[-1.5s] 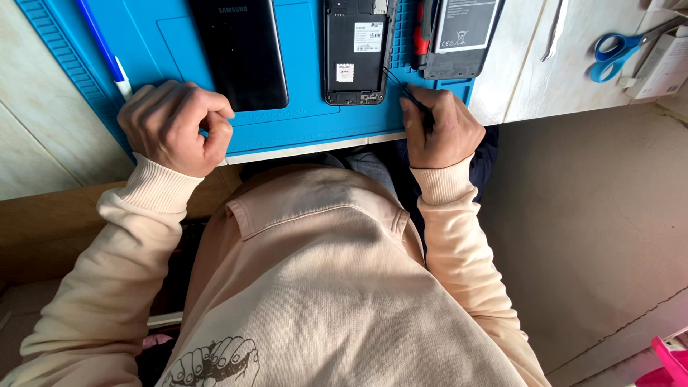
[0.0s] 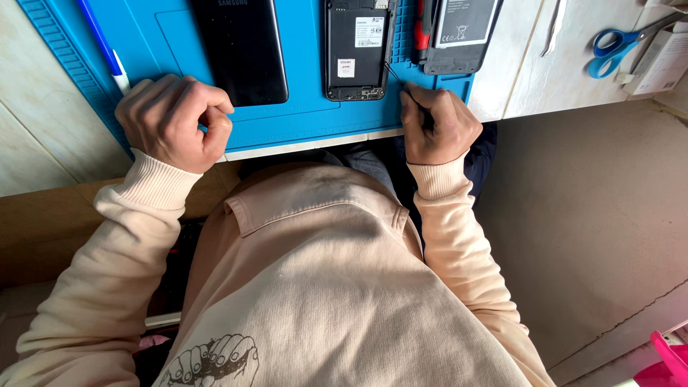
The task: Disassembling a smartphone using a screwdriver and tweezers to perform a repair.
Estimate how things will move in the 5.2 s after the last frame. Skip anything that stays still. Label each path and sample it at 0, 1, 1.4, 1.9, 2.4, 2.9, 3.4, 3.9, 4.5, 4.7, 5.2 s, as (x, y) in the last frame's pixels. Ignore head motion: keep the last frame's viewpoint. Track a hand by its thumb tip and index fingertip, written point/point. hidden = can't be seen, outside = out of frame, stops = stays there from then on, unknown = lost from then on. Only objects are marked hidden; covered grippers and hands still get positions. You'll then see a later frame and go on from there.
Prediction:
black curved tweezers: (410, 92) (409, 92) (410, 93) (409, 94) (410, 94) (409, 94) (410, 95) (408, 94) (412, 96) (412, 93) (414, 79)
right hand: (407, 92)/(409, 94) (406, 94)/(413, 94) (405, 94)/(410, 98) (407, 95)/(411, 100) (404, 93)/(411, 99) (404, 94)/(412, 100) (407, 94)/(412, 100) (404, 95)/(414, 102) (408, 96)/(415, 104) (408, 96)/(418, 100) (412, 93)/(423, 80)

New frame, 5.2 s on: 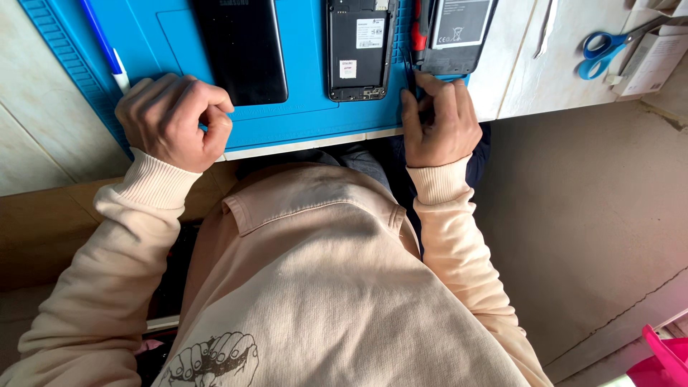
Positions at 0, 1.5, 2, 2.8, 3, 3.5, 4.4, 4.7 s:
red and black screwdriver: (420, 18) (428, 12) (485, 76) (444, 97) stops
right hand: (408, 91)/(420, 78) (420, 61)/(442, 62) (513, 99)/(545, 118) (485, 133)/(516, 155) (487, 133)/(515, 154) (484, 130)/(512, 151) (487, 127)/(515, 149) (484, 126)/(516, 147)

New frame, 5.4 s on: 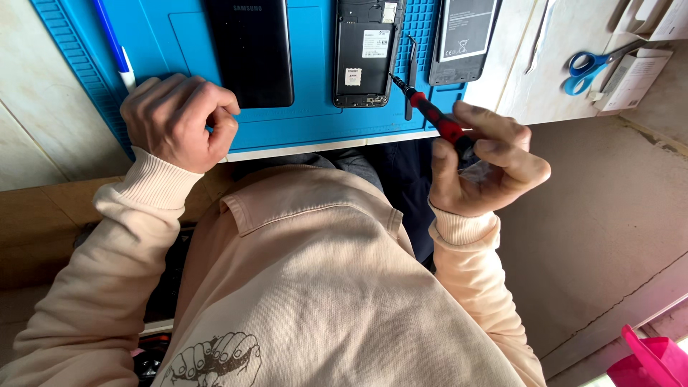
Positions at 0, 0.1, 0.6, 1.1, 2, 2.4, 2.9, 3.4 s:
red and black screwdriver: (429, 112) (434, 105) (439, 98) (440, 99) (422, 81) (446, 71) (419, 64) (417, 64)
right hand: (438, 138)/(482, 146) (435, 131)/(489, 137) (452, 107)/(470, 98) (457, 107)/(484, 95) (465, 99)/(478, 100) (461, 107)/(475, 123) (415, 93)/(426, 104) (407, 90)/(420, 100)

